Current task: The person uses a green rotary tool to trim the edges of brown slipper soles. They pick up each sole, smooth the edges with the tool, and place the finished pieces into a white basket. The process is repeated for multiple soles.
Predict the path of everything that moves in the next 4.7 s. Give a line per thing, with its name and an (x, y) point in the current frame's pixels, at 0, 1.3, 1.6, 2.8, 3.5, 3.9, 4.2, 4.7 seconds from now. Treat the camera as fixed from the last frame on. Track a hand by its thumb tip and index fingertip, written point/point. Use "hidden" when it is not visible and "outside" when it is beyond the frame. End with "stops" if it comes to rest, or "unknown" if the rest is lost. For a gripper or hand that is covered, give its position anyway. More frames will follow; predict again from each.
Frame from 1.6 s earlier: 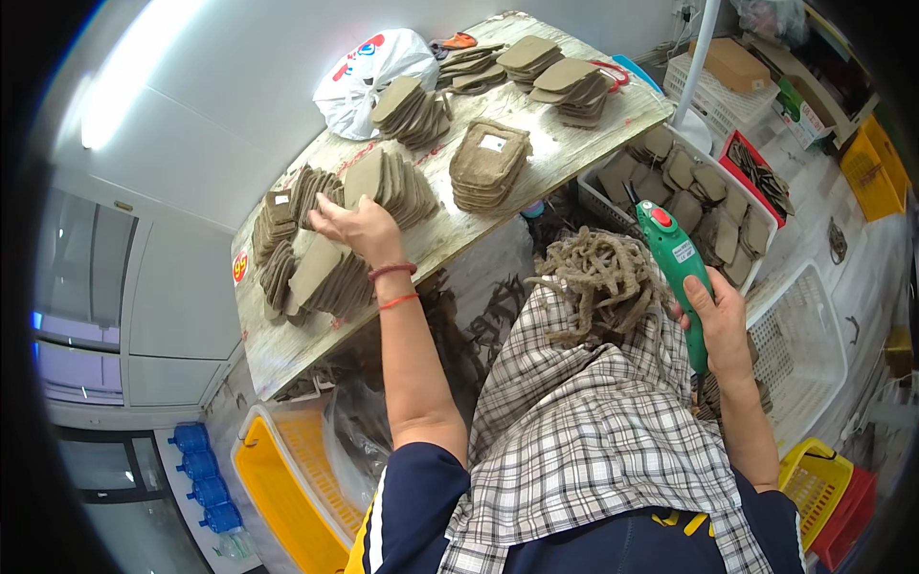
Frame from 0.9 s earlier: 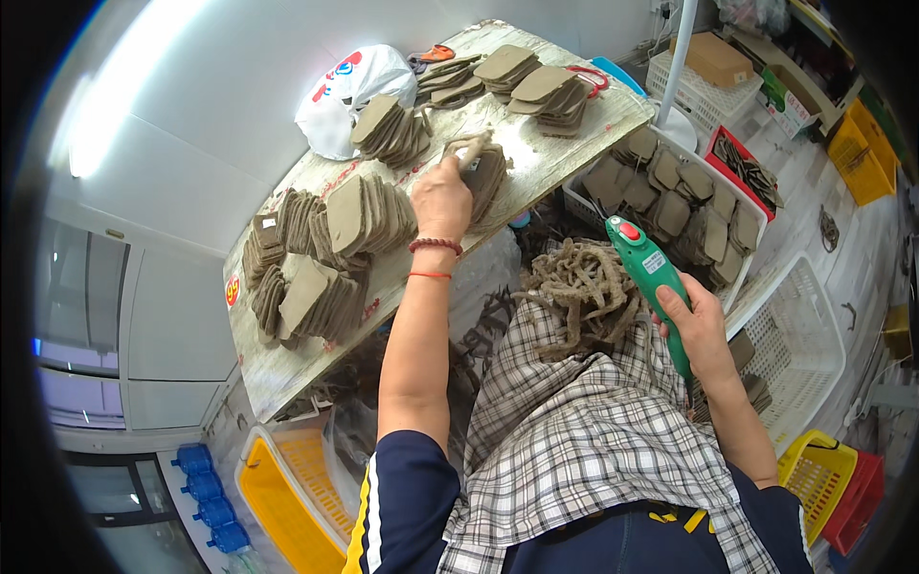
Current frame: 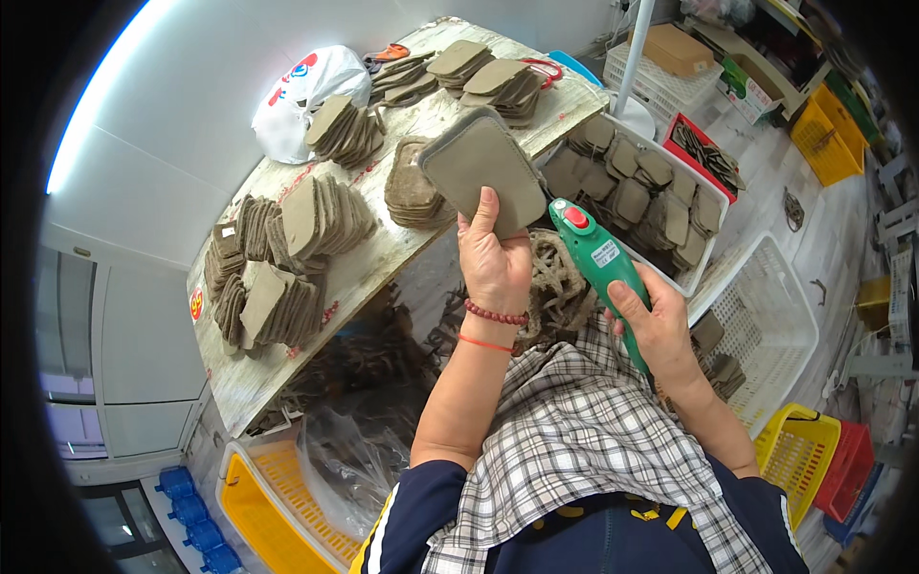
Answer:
green electric trimming tool: (603, 267) (631, 280) (626, 276) (596, 288) (586, 277) (630, 277) (625, 286) (622, 282)
brown slipper sole: (482, 172) (535, 263) (536, 279) (529, 315) (523, 316) (504, 245) (507, 241) (522, 254)
left hand: (483, 190)/(469, 175) (528, 269)/(524, 236) (525, 283)/(524, 253) (528, 301)/(519, 218) (523, 303)/(531, 233) (481, 243)/(475, 222) (483, 242)/(479, 225) (498, 250)/(493, 233)
right hand: (613, 285)/(607, 271) (642, 306)/(643, 278) (642, 291)/(633, 283) (620, 309)/(610, 287) (608, 295)/(596, 280) (641, 290)/(633, 287) (640, 303)/(627, 298) (638, 307)/(634, 288)

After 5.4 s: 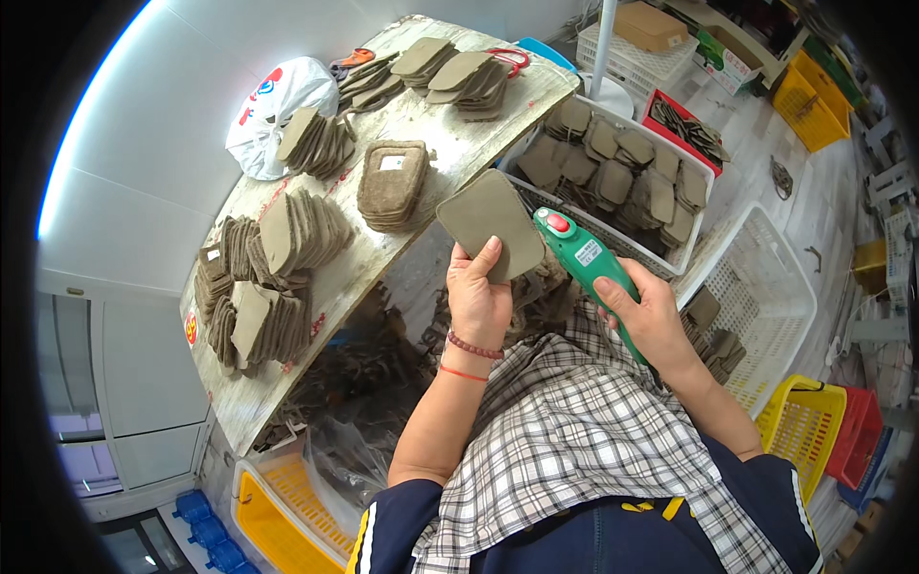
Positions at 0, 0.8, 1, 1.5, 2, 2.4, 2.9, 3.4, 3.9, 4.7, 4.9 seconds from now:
green electric trimming tool: (587, 263) (575, 277) (564, 257) (615, 257) (609, 264) (591, 260) (587, 254) (600, 241) (628, 242) (604, 266) (607, 269)
brown slipper sole: (490, 224) (449, 218) (454, 223) (263, 228) (272, 234) stops
brown slipper sole: (392, 175) (392, 175) (392, 175) (392, 175) (394, 168) (343, 149) (444, 165) (491, 179) (516, 217) (518, 273) (493, 271)
left hand: (493, 240)/(482, 222) (456, 231)/(436, 212) (465, 235)/(448, 213) (259, 224)/(249, 219) (415, 187)/(381, 173) (342, 178)/(343, 161) (447, 182)/(438, 167) (504, 199)/(493, 184) (515, 237)/(508, 209) (506, 283)/(506, 249) (476, 270)/(471, 244)
right hand: (600, 280)/(596, 279) (586, 297)/(585, 285) (575, 277)/(573, 267) (626, 269)/(617, 265) (621, 279)/(615, 270) (600, 278)/(598, 269) (596, 276)/(595, 259) (608, 264)/(605, 248) (642, 263)/(634, 251) (618, 285)/(611, 272) (627, 285)/(616, 285)

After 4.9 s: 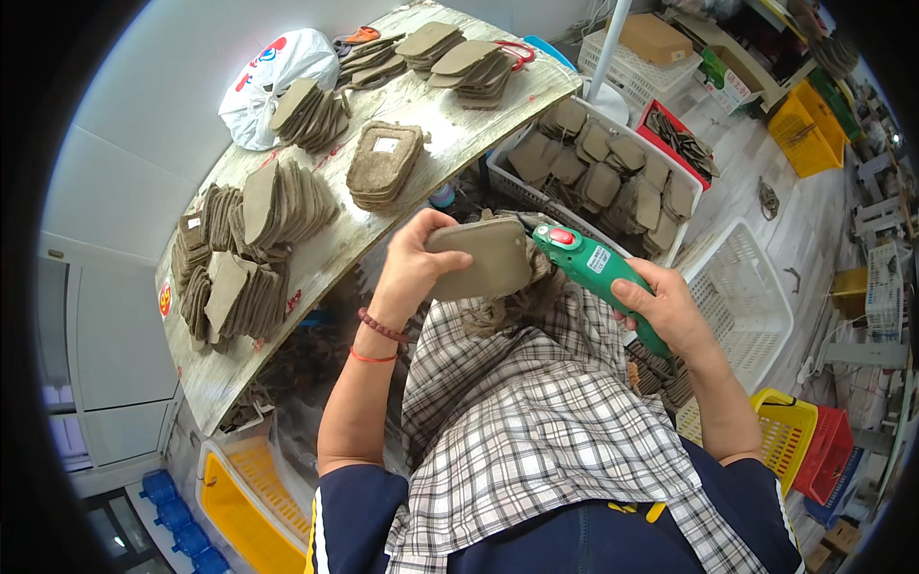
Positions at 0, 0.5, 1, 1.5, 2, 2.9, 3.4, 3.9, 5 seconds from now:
green electric trimming tool: (596, 265) (586, 286) (570, 287) (554, 272) (591, 270) (559, 247) (569, 244) (593, 218) (597, 253)
brown slipper sole: (480, 258) (458, 274) (483, 299) (443, 309) (349, 302) (220, 292) stops
brown slipper sole: (383, 156) (383, 156) (383, 156) (383, 156) (383, 156) (341, 147) (444, 140) (496, 171) (510, 247)
left hand: (462, 257)/(459, 229) (449, 256)/(447, 244) (483, 283)/(481, 269) (437, 293)/(438, 280) (232, 244)/(210, 230) (346, 166)/(332, 151) (451, 159)/(438, 146) (509, 195)/(496, 178) (501, 259)/(499, 223)
right hand: (616, 282)/(603, 282) (609, 299)/(600, 303) (589, 306)/(583, 299) (570, 288)/(560, 280) (607, 283)/(601, 286) (570, 268)/(567, 257) (578, 269)/(578, 249) (602, 241)/(597, 227) (611, 279)/(609, 261)

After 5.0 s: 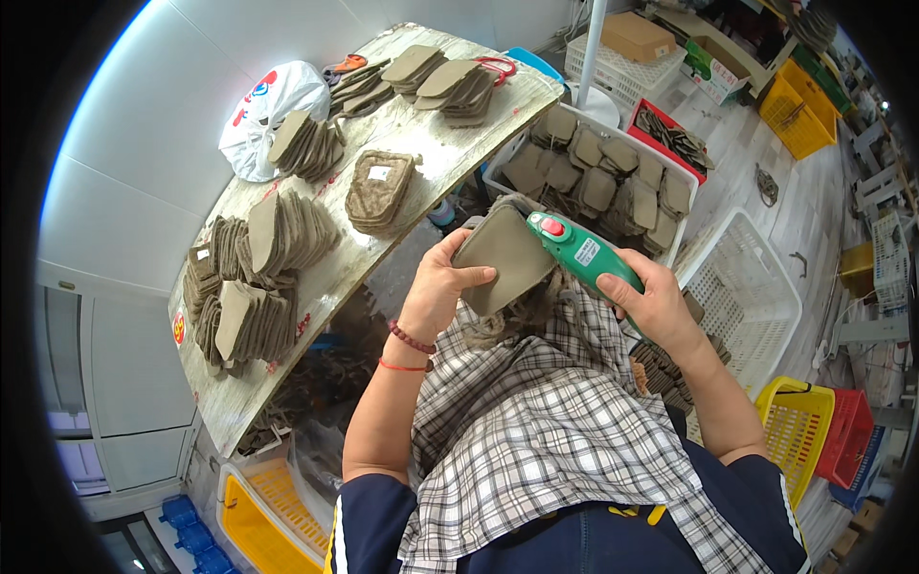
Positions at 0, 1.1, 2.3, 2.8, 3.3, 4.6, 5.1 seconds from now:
green electric trimming tool: (586, 257) (568, 283) (580, 272) (584, 252) (561, 255) (547, 237) (598, 265)
brown slipper sole: (503, 258) (483, 292) (466, 245) (454, 231) (479, 224) (473, 231) (214, 317)
left hand: (494, 270)/(490, 237) (480, 275)/(477, 260) (444, 243)/(432, 238) (455, 241)/(444, 231) (477, 236)/(466, 220) (471, 241)/(459, 222) (207, 316)/(198, 301)
right hand: (600, 281)/(599, 263) (588, 303)/(582, 286) (596, 289)/(591, 279) (592, 265)/(588, 262) (569, 272)/(569, 266) (557, 255)/(556, 250) (609, 273)/(602, 273)

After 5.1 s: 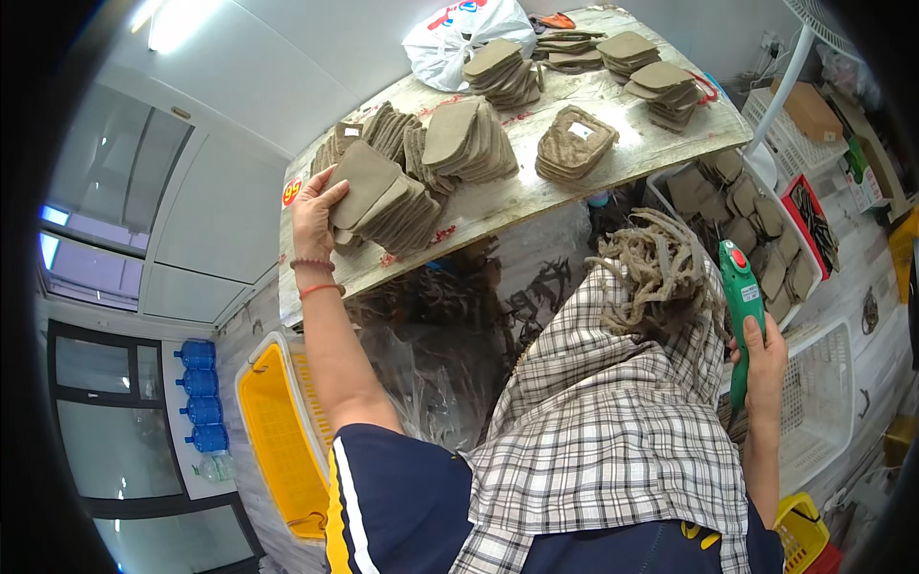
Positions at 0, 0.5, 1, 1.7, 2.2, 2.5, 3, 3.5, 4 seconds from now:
green electric trimming tool: (744, 306) (735, 299) (724, 302) (725, 273) (752, 284) (764, 278) (771, 301) (748, 311) (745, 309)
brown slipper sole: (577, 139) (577, 139) (583, 133) (621, 133) (691, 164) (703, 195) (695, 231) (679, 256) (653, 258)
left hand: (351, 180)/(345, 163) (578, 155)/(562, 131) (590, 156)/(568, 130) (617, 148)/(608, 130) (691, 188)/(683, 165) (703, 219)/(696, 198) (684, 242)/(687, 215) (668, 260)/(677, 230) (647, 247)/(649, 225)
right hand: (752, 316)/(742, 315) (742, 313)/(735, 308) (730, 318)/(726, 312) (730, 294)/(729, 280) (755, 304)/(749, 293) (769, 299)/(759, 288) (777, 323)/(767, 311) (751, 338)/(757, 317) (756, 330)/(743, 326)

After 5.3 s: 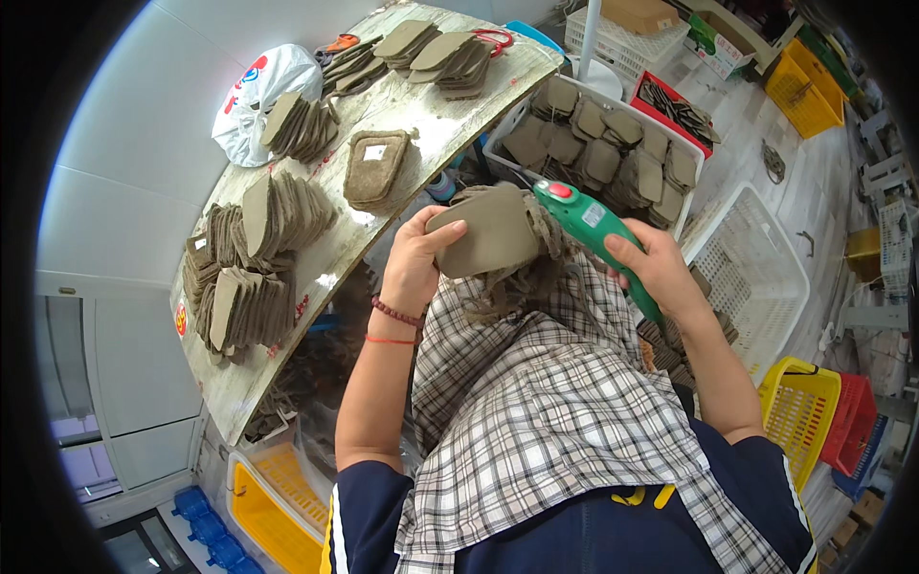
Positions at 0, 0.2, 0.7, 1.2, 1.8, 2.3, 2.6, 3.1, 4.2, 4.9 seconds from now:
green electric trimming tool: (593, 225) (595, 252) (587, 235) (592, 248) (576, 246) (585, 247) (569, 254) (558, 233) (612, 239) (562, 234)
brown slipper sole: (484, 232) (473, 218) (489, 232) (472, 248) (484, 252) (447, 198) (441, 194) (473, 206) (251, 222) (251, 222)
left hand: (464, 225)/(460, 217) (449, 222)/(441, 214) (470, 232)/(458, 220) (458, 238)/(460, 221) (466, 238)/(467, 223) (460, 219)/(447, 194) (460, 214)/(440, 194) (499, 229)/(476, 199) (394, 173)/(370, 158) (391, 174)/(373, 162)
right hand: (605, 242)/(597, 242) (611, 266)/(601, 260) (604, 255)/(597, 246) (612, 271)/(609, 250) (601, 268)/(596, 241) (594, 266)/(592, 259) (581, 274)/(580, 262) (569, 251)/(571, 238) (618, 250)/(614, 248) (574, 251)/(575, 236)

